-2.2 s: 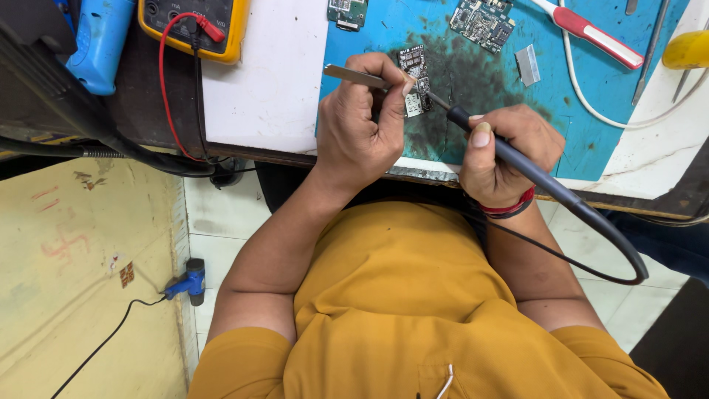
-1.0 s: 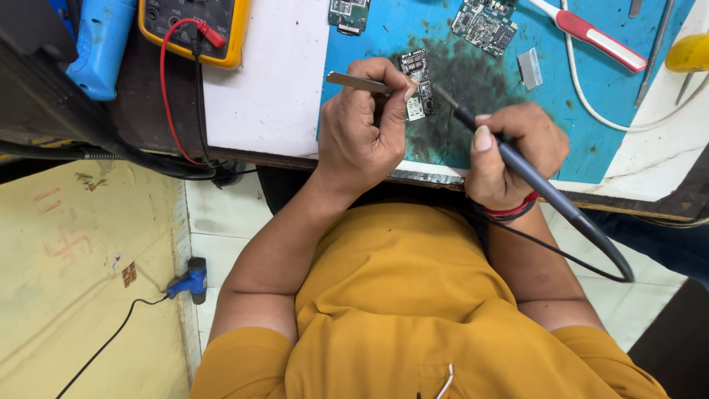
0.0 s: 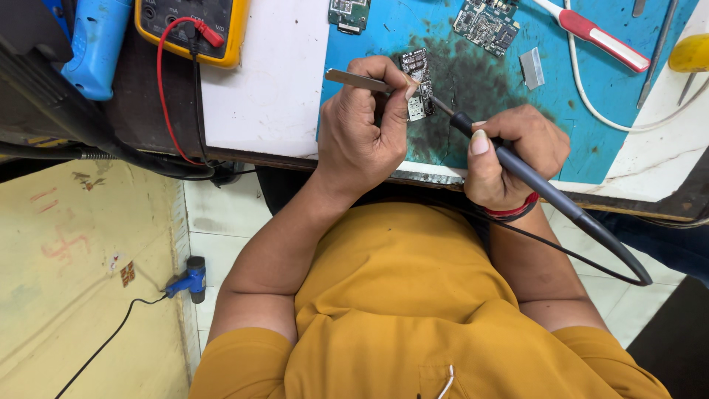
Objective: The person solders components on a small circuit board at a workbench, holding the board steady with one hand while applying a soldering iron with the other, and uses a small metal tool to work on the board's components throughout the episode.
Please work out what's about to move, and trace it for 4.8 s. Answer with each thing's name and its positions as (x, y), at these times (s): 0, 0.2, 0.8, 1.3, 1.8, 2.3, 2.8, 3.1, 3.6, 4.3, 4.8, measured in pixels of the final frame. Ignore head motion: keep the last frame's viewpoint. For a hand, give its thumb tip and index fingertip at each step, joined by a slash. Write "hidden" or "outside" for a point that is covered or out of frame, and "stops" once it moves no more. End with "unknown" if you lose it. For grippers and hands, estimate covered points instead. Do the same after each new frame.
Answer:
right hand: (478, 129)/(487, 131) (478, 129)/(487, 132) (489, 129)/(496, 126) stops

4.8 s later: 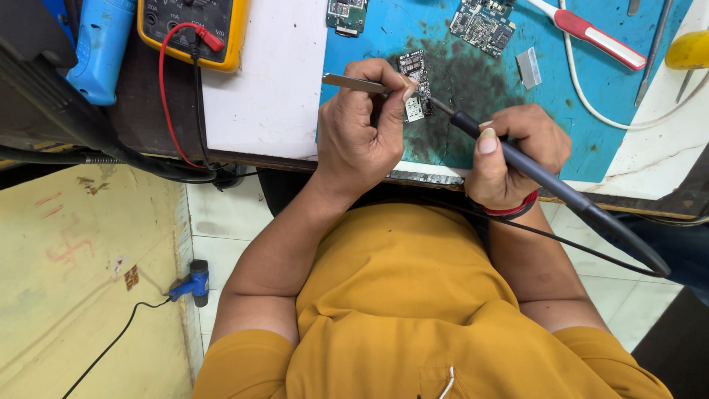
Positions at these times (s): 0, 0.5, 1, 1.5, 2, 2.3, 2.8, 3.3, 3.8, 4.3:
dark blue soldering iron: (524, 164) (523, 163) (521, 164) (524, 163) (525, 164) (522, 164) (519, 165) (522, 164) (523, 164) (532, 152)
right hand: (485, 130)/(494, 130) (483, 129)/(493, 130) (483, 128)/(493, 131) (485, 127)/(494, 131) (485, 127)/(494, 132) (485, 128)/(494, 132) (482, 128)/(491, 132) (483, 128)/(494, 132) (484, 126)/(493, 132) (507, 125)/(513, 115)

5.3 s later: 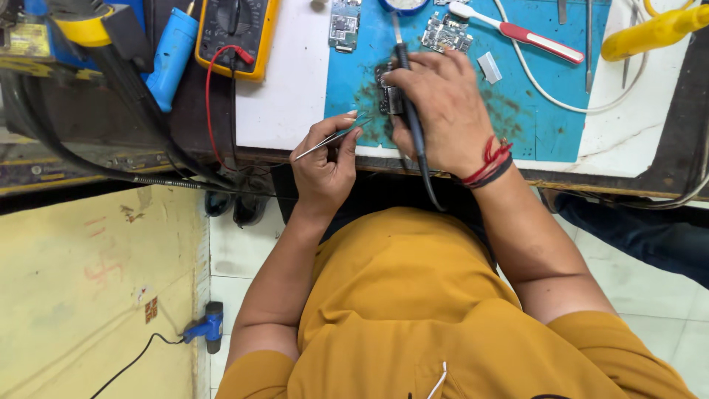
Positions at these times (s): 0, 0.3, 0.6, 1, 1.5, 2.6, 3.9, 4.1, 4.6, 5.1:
dark blue soldering iron: (410, 105) (434, 100) (466, 112) (492, 140) (483, 142) (473, 153) (471, 152) stops
metal tweezers: (330, 139) (324, 112) (338, 87) (359, 94) stops
small black circuit board with white label: (389, 89) (406, 89) stops
left hand: (357, 128)/(348, 120) (360, 105)/(349, 94) (374, 83)/(363, 76) (391, 92)/(378, 88) (395, 93)/(383, 90) (392, 94)/(380, 91) stops
right hand: (398, 120)/(392, 75) (395, 110)/(423, 75) (440, 106)/(470, 73) (457, 119)/(461, 112) (447, 118)/(451, 115) (442, 130)/(451, 126) stops

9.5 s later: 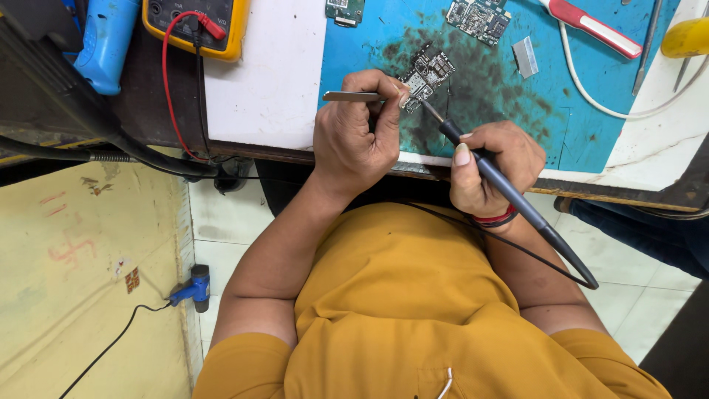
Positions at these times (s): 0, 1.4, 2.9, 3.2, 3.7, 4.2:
dark blue soldering iron: (493, 175) (504, 168) (508, 167) stops
right hand: (462, 143)/(471, 140) (473, 135)/(478, 135) (478, 131)/(482, 132) stops

